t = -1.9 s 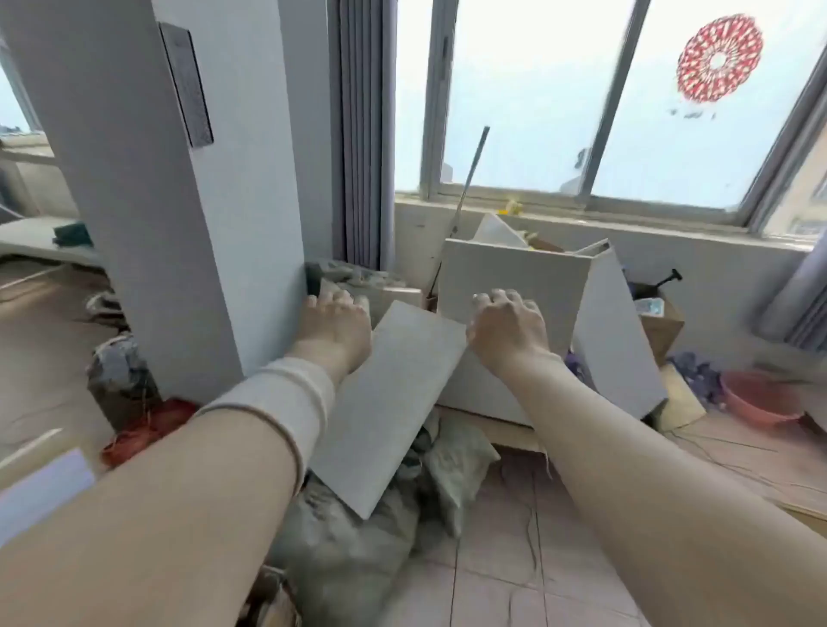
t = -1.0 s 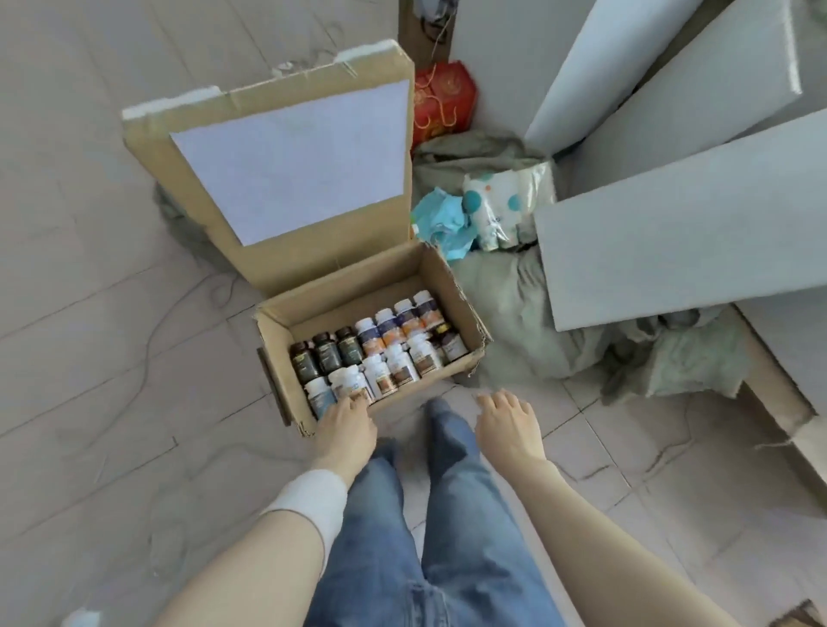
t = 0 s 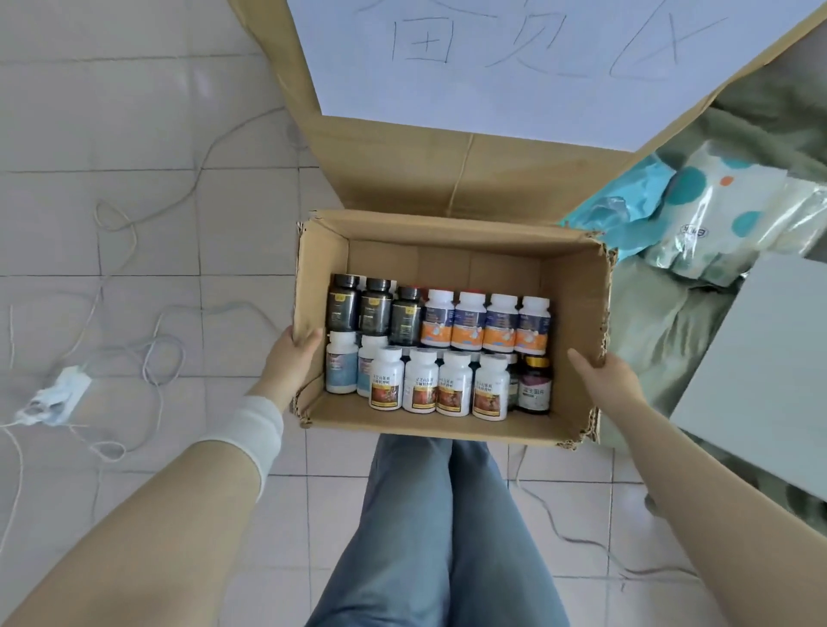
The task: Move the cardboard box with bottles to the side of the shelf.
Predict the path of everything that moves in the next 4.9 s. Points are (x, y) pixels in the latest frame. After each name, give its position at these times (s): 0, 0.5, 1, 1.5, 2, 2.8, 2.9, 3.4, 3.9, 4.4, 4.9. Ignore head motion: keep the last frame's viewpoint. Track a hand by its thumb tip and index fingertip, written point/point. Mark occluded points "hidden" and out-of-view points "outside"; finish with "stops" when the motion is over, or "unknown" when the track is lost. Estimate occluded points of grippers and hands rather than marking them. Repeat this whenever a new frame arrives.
open cardboard box of bottles: (450, 330) (461, 348) (511, 518) outside outside outside outside outside outside outside outside
left hand: (319, 326)/(307, 325) (306, 344)/(297, 355) (330, 422)/(306, 431) outside/(448, 593) outside outside outside outside outside outside outside
right hand: (569, 350)/(580, 364) (604, 370)/(621, 404) (666, 621)/outside outside outside outside outside outside outside outside outside

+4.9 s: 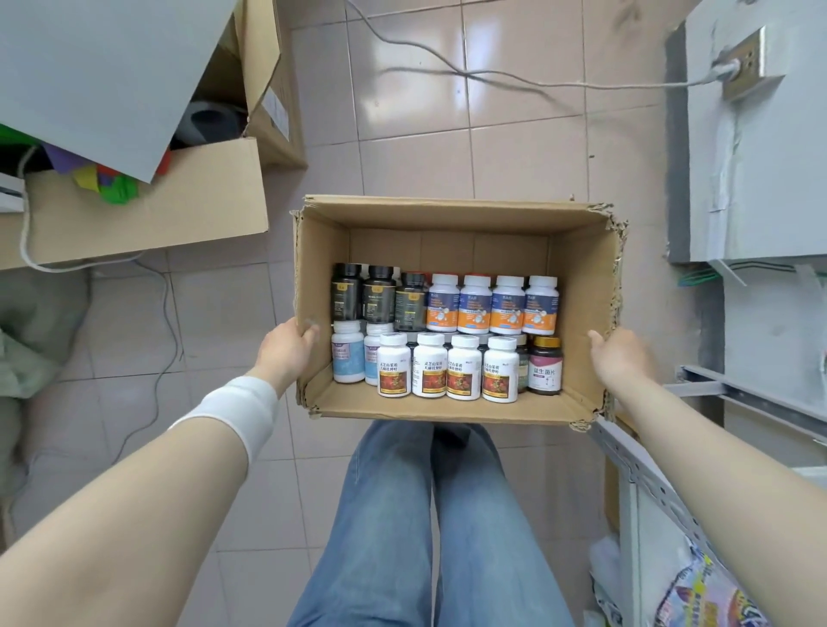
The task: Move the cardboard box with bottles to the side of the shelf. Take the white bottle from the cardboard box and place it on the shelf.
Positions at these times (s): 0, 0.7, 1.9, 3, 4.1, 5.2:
white bottle with brown label: (464, 367) (465, 345) outside hidden hidden hidden
white bottle with brown label: (500, 370) (500, 366) outside hidden hidden hidden
left hand: (311, 323)/(305, 329) (475, 344)/(464, 325) outside unknown
right hand: (595, 329)/(608, 346) (480, 374)/(518, 363) outside unknown

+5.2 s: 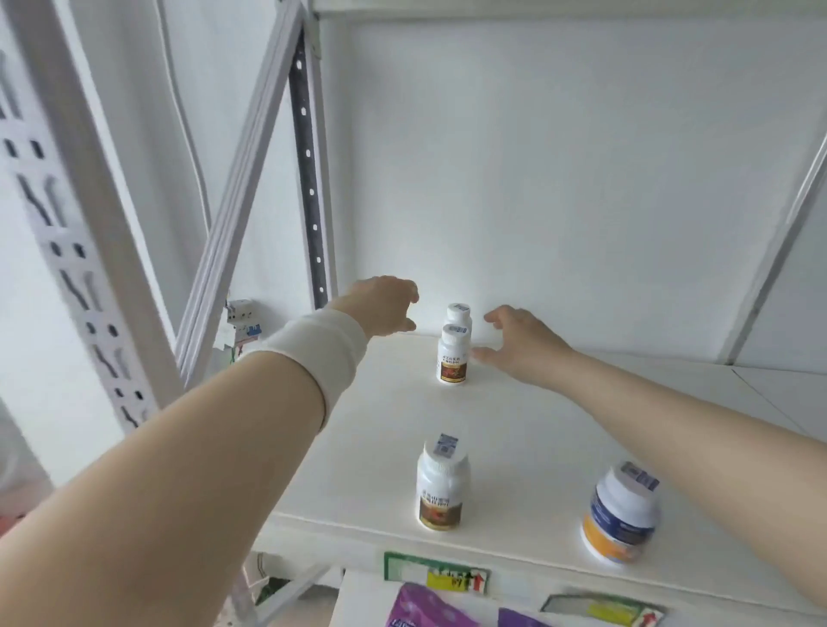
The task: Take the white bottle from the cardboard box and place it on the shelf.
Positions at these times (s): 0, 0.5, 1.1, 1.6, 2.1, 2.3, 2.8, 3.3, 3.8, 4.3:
left hand: (414, 320)/(412, 294) (165, 532)/(192, 469) outside outside outside outside outside outside outside outside
right hand: (467, 348)/(485, 315) (314, 557)/(318, 475) outside outside outside outside outside outside outside outside

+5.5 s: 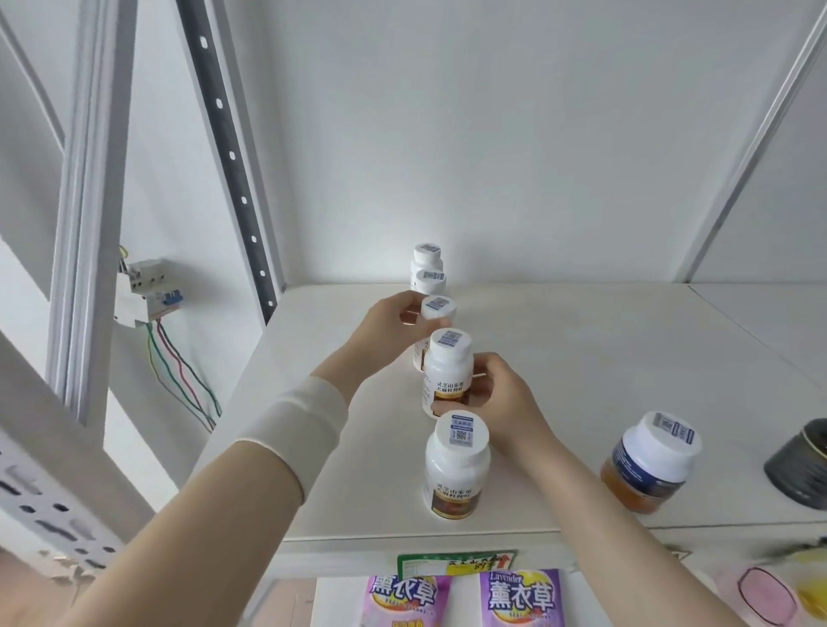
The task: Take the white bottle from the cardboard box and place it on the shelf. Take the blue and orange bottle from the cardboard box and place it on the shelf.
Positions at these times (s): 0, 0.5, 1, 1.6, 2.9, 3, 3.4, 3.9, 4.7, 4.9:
white bottle with brown label: (435, 326) (433, 326) (450, 338) stops
left hand: (447, 320)/(441, 306) (443, 325)/(439, 307) (429, 291)/(420, 273) (126, 625)/(119, 529) outside outside outside outside outside outside
right hand: (428, 409)/(453, 368) (419, 411)/(451, 366) (469, 343)/(478, 324) (316, 619)/(337, 502) outside outside outside outside outside outside

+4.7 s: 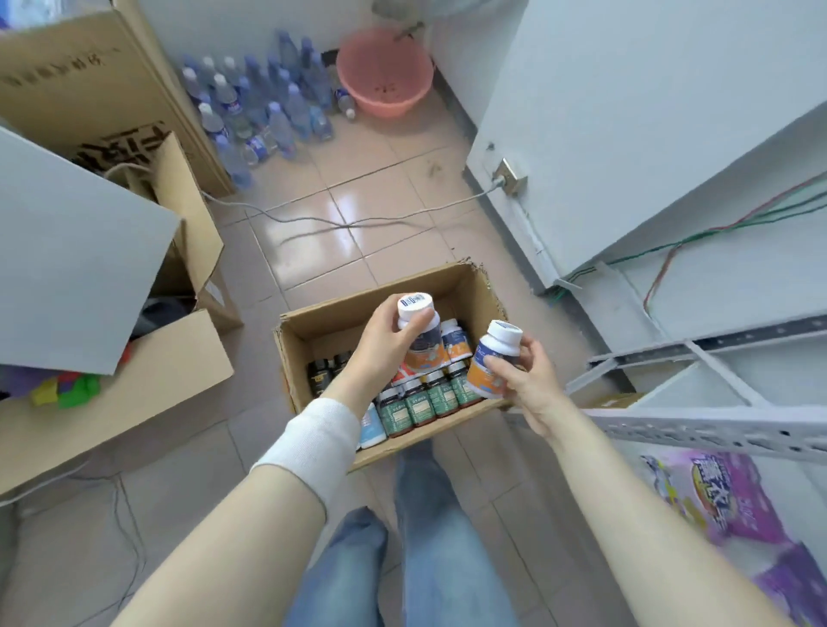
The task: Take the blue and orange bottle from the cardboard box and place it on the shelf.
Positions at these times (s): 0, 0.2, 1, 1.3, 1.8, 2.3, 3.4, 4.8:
blue and orange bottle: (420, 332) (465, 382) hidden hidden hidden hidden hidden hidden
blue and orange bottle: (494, 358) (556, 429) hidden hidden hidden hidden hidden hidden
left hand: (428, 307)/(427, 303) (484, 334)/(490, 343) unknown
right hand: (480, 360)/(499, 337) (537, 418)/(559, 395) unknown

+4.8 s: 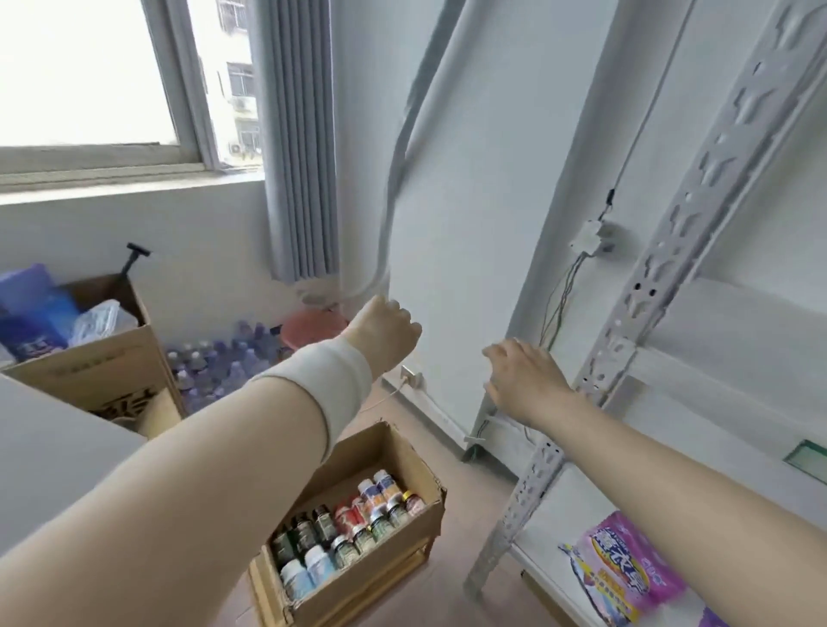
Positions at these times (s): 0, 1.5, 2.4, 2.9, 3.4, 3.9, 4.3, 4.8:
blue and orange bottle: (372, 495) (377, 521) (357, 456) (414, 430) outside outside outside outside
blue and orange bottle: (389, 486) (389, 495) (406, 460) (472, 465) outside outside outside outside
left hand: (395, 339)/(405, 325) (368, 483)/(358, 495) (356, 427)/(352, 434) (420, 400)/(425, 420) outside/(817, 423) outside outside outside
right hand: (484, 375)/(488, 346) (381, 488)/(390, 479) (399, 459)/(402, 461) (471, 470)/(457, 466) outside outside outside outside

